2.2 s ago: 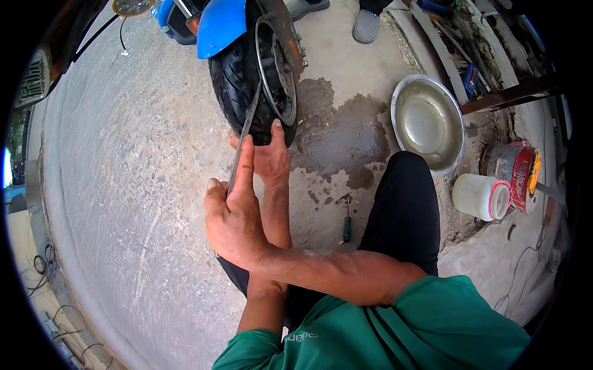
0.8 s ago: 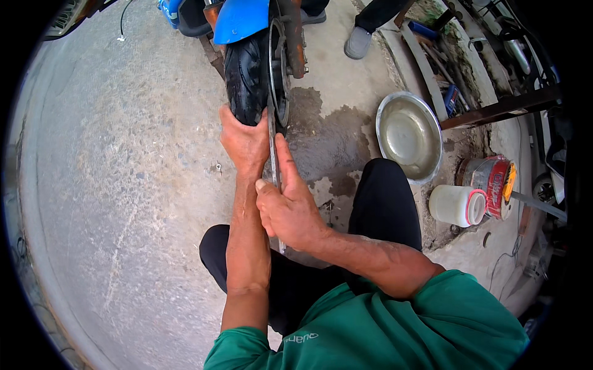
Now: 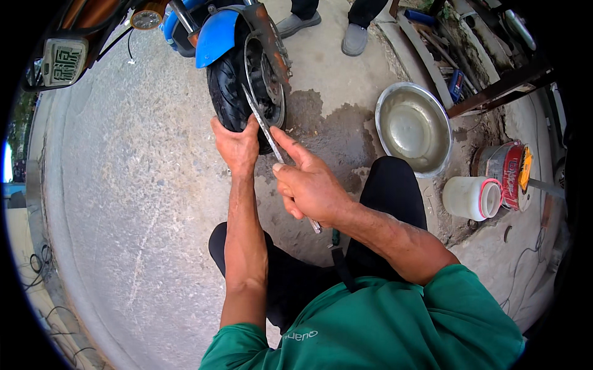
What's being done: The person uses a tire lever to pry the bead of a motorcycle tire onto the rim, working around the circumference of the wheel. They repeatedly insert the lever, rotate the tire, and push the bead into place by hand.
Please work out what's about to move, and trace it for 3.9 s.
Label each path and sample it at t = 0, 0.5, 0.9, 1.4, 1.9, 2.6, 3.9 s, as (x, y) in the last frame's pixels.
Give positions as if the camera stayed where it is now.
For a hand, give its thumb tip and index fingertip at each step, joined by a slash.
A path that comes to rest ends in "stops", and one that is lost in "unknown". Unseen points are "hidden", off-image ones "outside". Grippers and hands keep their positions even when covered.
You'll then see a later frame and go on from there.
metal tire lever with red grip: (276, 153) (260, 155) (233, 151) (301, 81) (318, 155) (280, 170) (280, 163)
left hand: (254, 114)/(227, 116) (258, 119)/(230, 125) (262, 116)/(236, 123) (264, 118)/(235, 118) (254, 112)/(226, 112) (252, 110)/(223, 109) (241, 85)/(216, 86)
right hand: (278, 169)/(275, 137) (259, 164)/(269, 130) (225, 171)/(247, 124) (310, 81)/(293, 82) (337, 181)/(325, 162) (287, 199)/(287, 168) (288, 199)/(289, 165)

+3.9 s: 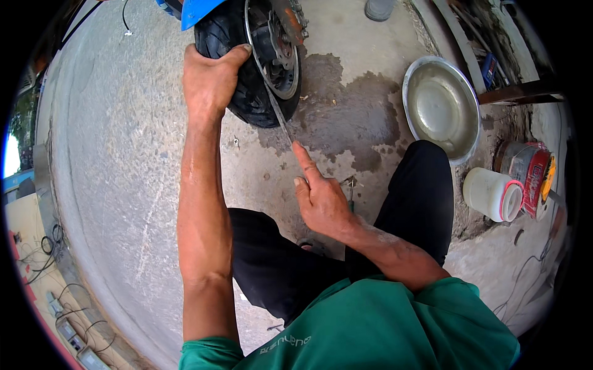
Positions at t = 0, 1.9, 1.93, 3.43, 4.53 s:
metal tire lever with red grip: (291, 142) (277, 221) stops
left hand: (243, 49)/(214, 51) (238, 56)/(215, 60) (244, 57)/(216, 63) (250, 75)/(221, 87) (268, 77)/(228, 92)
right hand: (299, 184)/(301, 142) (245, 78)/(233, 81) (247, 79)/(236, 81) (256, 98)/(244, 87) (273, 90)/(255, 86)

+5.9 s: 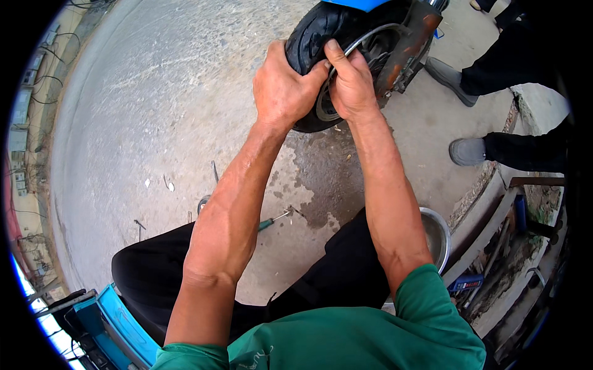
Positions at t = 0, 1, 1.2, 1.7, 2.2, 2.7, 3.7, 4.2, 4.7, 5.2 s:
metal tire lever with red grip: (216, 174) (216, 174) (216, 174) (216, 174) (216, 174) (216, 174) (216, 174) (216, 174) (216, 174) (238, 203)
motorcycle wheel with black tire: (345, 60) (339, 58) (324, 82) (334, 60) (336, 58) (333, 63) (337, 59) (339, 59) (326, 92) (334, 63)
left hand: (326, 66)/(293, 55) (325, 54)/(295, 45) (321, 71)/(298, 53) (321, 71)/(293, 59) (318, 72)/(292, 62) (320, 68)/(295, 60) (321, 78)/(289, 60) (320, 75)/(290, 58) (318, 87)/(294, 63) (327, 79)/(299, 56)
right hand: (329, 42)/(323, 30) (328, 31)/(322, 28) (329, 45)/(318, 39) (331, 40)/(322, 32) (328, 44)/(321, 34) (329, 39)/(320, 31) (347, 29)/(333, 21) (353, 38)/(344, 29) (265, 195)/(275, 185) (243, 215)/(248, 208)

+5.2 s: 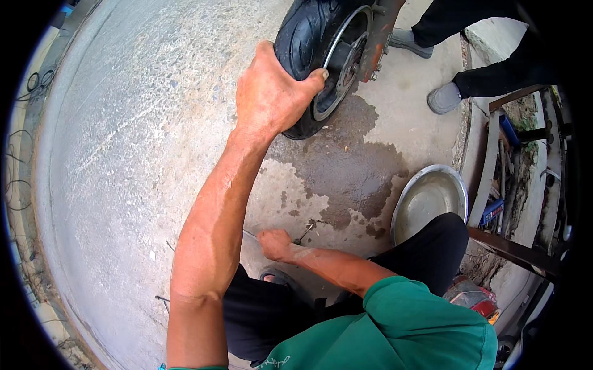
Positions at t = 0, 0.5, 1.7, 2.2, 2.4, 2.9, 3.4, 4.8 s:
metal tire lever with red grip: (257, 238) (255, 239) (340, 219) (378, 186) (342, 185) (369, 169) (315, 181) (311, 186)
left hand: (321, 79)/(280, 64) (316, 80)/(276, 63) (304, 96)/(278, 62) (301, 102)/(272, 70) (310, 87)/(271, 67) (303, 91)/(272, 76) (305, 74)/(274, 57) (309, 97)/(272, 79)
right hand: (263, 247)/(265, 239) (268, 246)/(270, 241) (308, 193)/(292, 220) (344, 181)/(340, 217) (309, 186)/(295, 221) (350, 174)/(351, 213) (295, 188)/(278, 224) (294, 191)/(277, 222)

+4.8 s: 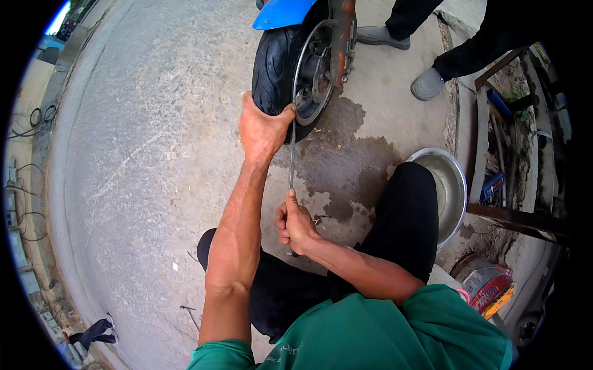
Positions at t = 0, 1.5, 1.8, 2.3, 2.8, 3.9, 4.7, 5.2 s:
metal tire lever with red grip: (292, 176) (326, 160) (295, 178) (306, 169) (282, 174) (321, 165) (310, 159) (283, 152)
left hand: (290, 108)/(259, 97) (286, 96)/(259, 82) (291, 114)/(253, 96) (288, 100)/(259, 90) (288, 99)/(260, 86) (284, 98)/(261, 83) (292, 94)/(256, 78) (286, 98)/(259, 87)
right hand: (292, 188)/(281, 217) (336, 171)/(345, 202) (297, 188)/(288, 220) (309, 187)/(303, 216) (280, 191)/(266, 220) (328, 175)/(336, 208) (317, 173)/(310, 210) (284, 160)/(268, 199)

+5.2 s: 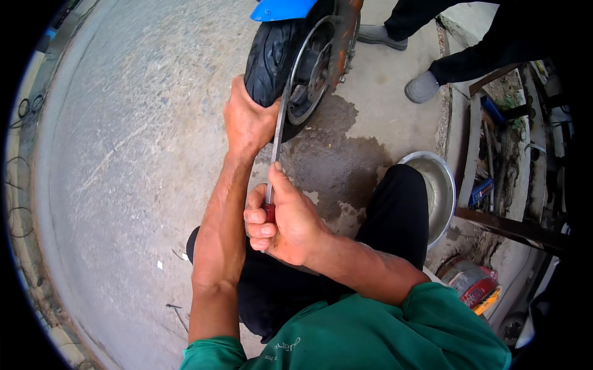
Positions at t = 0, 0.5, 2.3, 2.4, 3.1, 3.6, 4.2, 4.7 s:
metal tire lever with red grip: (276, 153) (320, 145) (303, 234) stops
left hand: (281, 95)/(253, 82) (282, 98)/(255, 86) (276, 99)/(250, 103) (275, 99)/(251, 104) (280, 97)/(246, 97) (282, 92)/(244, 90) (275, 88)/(248, 97) (276, 84)/(251, 94)
right hand: (278, 163)/(261, 205) (327, 155)/(334, 203) (265, 84)/(271, 73) (264, 85)/(271, 74) (283, 57)/(269, 44) (280, 65)/(264, 51) (265, 67)/(265, 61) (265, 64)/(269, 60)

